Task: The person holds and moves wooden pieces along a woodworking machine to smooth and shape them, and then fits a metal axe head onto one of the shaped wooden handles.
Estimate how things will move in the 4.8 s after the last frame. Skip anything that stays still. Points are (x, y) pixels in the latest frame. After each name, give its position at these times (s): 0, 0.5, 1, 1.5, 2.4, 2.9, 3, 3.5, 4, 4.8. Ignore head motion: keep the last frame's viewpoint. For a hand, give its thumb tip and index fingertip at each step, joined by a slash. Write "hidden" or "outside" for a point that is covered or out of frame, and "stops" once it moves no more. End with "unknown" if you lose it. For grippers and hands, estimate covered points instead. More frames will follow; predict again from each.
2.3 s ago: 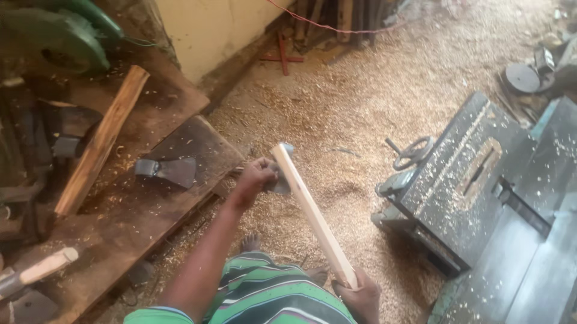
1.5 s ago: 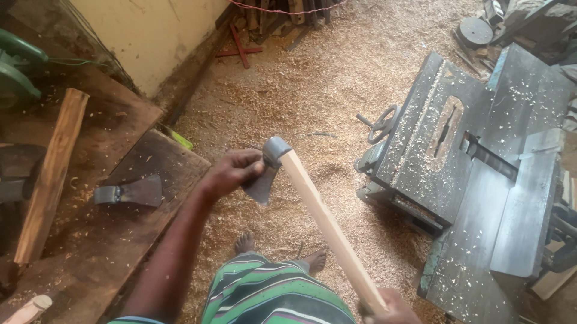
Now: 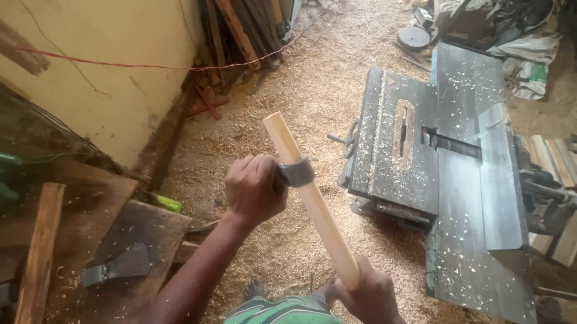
pale wooden axe handle: (313, 202) (312, 200) (313, 216) (297, 211) (378, 262) (431, 289) outside (454, 303) (444, 228) (438, 218)
metal axe head: (290, 175) (295, 172) (286, 181) (265, 174) (134, 233) hidden hidden hidden hidden hidden
left hand: (274, 166)/(271, 181) (273, 164)/(274, 173) (309, 177)/(293, 173) (270, 165)/(257, 176) (149, 236)/(111, 240) (333, 263)/(332, 235) (385, 260)/(389, 227) outside (461, 239)/(451, 239) (452, 245)/(435, 251)
right hand: (340, 275)/(346, 263) (327, 294)/(324, 273) (329, 290)/(323, 268) (330, 293)/(325, 269) (352, 302)/(350, 281) outside outside outside (461, 297)/(430, 290) (435, 284)/(444, 269)

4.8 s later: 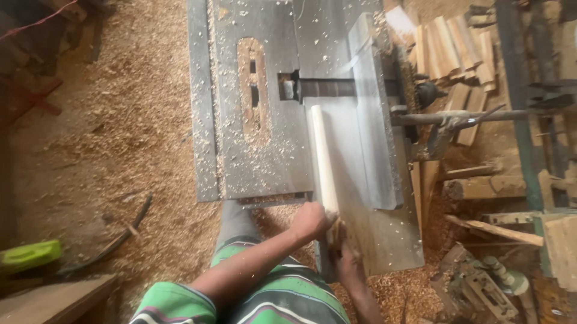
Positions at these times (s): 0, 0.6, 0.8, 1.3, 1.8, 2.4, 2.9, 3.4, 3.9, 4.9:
pale wooden axe handle: (326, 178) (322, 151) (320, 139) (319, 87) (293, 105) (331, 195) (323, 168) (319, 146) (307, 97) (319, 182)
left hand: (338, 212)/(325, 221) (331, 190)/(321, 198) (329, 178)/(320, 190) (302, 172)/(295, 181) (286, 155)/(280, 161) (337, 214)/(331, 215) (334, 204)/(322, 214) (329, 185)/(318, 193) (322, 152)/(309, 166) (326, 199)/(317, 199)
right hand: (335, 248)/(341, 229) (326, 221)/(339, 194) (323, 207)/(336, 183) (324, 151)/(332, 143) (321, 160)/(307, 168) (354, 256)/(330, 266) (326, 238)/(333, 218) (321, 219)/(336, 193) (322, 167)/(333, 147) (337, 246)/(326, 249)

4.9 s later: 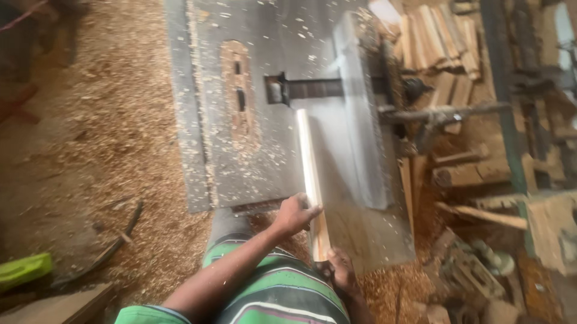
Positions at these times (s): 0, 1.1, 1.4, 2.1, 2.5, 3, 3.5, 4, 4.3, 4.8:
pale wooden axe handle: (312, 185) (307, 129) (306, 99) (276, 128) (315, 137) (313, 140) (306, 108) (284, 135) (312, 191) (321, 175)
left hand: (320, 204)/(311, 203) (318, 164)/(309, 180) (295, 173)/(287, 183) (293, 150)/(280, 157) (320, 163)/(319, 166) (327, 169)/(313, 184) (313, 161)/(304, 175) (293, 156)/(285, 161) (326, 212)/(313, 214) (325, 204)/(320, 211)
right hand: (332, 248)/(322, 251) (313, 195)/(320, 177) (310, 166)/(319, 148) (294, 187)/(302, 168) (327, 202)/(314, 207) (323, 199)/(324, 180) (316, 181)/(325, 158) (297, 196)/(304, 189) (333, 261)/(326, 257) (336, 241)/(332, 237)

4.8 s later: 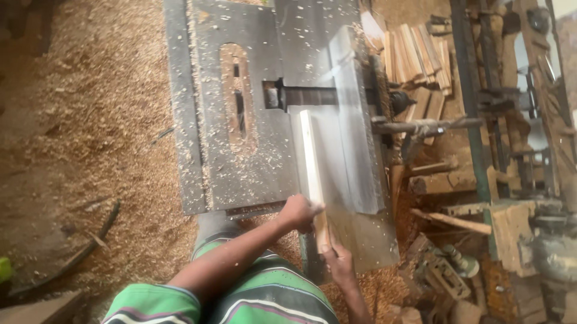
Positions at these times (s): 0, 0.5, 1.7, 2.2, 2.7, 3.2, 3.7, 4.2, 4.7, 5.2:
pale wooden axe handle: (315, 182) (311, 162) (314, 93) (324, 69) (287, 101) (268, 200) (263, 216) (305, 195) (308, 170) (304, 134)
left hand: (319, 210)/(313, 217) (317, 198)/(309, 208) (259, 192)/(250, 206) (255, 194)/(248, 203) (263, 107)/(260, 105) (256, 193)/(264, 190) (261, 177)/(269, 181) (303, 197)/(300, 205) (308, 223)/(301, 227) (250, 240)/(247, 242)
right hand: (327, 247)/(323, 242) (320, 230)/(326, 209) (308, 156)/(319, 136) (317, 129)/(329, 109) (332, 165)/(308, 166) (295, 276)/(277, 271) (271, 290)/(255, 283) (313, 262)/(305, 251) (311, 239)/(321, 217) (308, 198)/(317, 177)

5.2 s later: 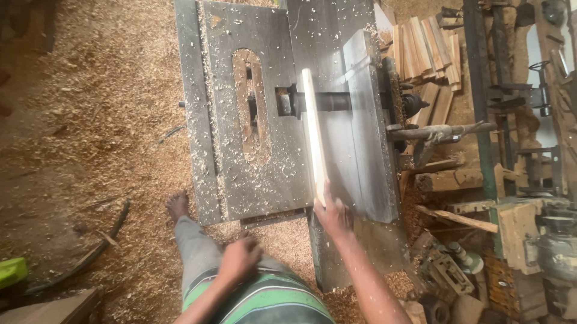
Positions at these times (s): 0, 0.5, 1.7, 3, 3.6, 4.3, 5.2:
pale wooden axe handle: (315, 138) (314, 51) outside (277, 24) (295, 110) (296, 100) (300, 121)
left hand: (262, 245)/(259, 246) (202, 263)/(201, 263) outside outside (269, 64)/(270, 60) (277, 70)/(288, 72) (286, 85)/(295, 84)
right hand: (318, 201)/(327, 181) (312, 117)/(322, 103) (129, 13)/(131, 17) outside (266, 41)/(267, 62) (276, 32)/(276, 38) (282, 63)/(278, 63)

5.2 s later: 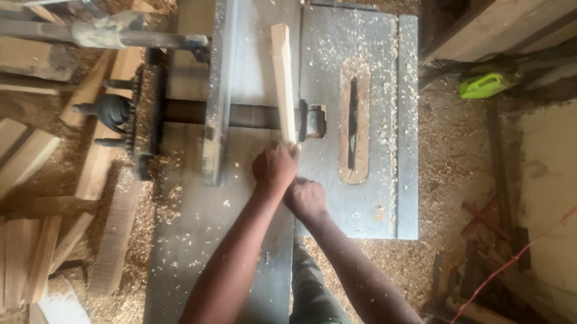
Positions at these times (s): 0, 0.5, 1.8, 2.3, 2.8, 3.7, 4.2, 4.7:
pale wooden axe handle: (287, 108) (294, 176) (291, 198) (286, 104) (290, 168) (286, 123) (292, 190) (288, 96)
left hand: (298, 149)/(281, 156) (302, 210)/(293, 214) (301, 231)/(291, 245) (297, 142)/(285, 150) (298, 206)/(290, 211) (294, 157)/(285, 165) (299, 218)/(291, 235) (283, 145)/(273, 153)
right hand: (288, 187)/(293, 188) (289, 252)/(293, 248) (291, 272)/(299, 247) (286, 181)/(290, 183) (288, 242)/(293, 239) (284, 199)/(288, 191) (288, 265)/(292, 245) (282, 169)/(286, 164)

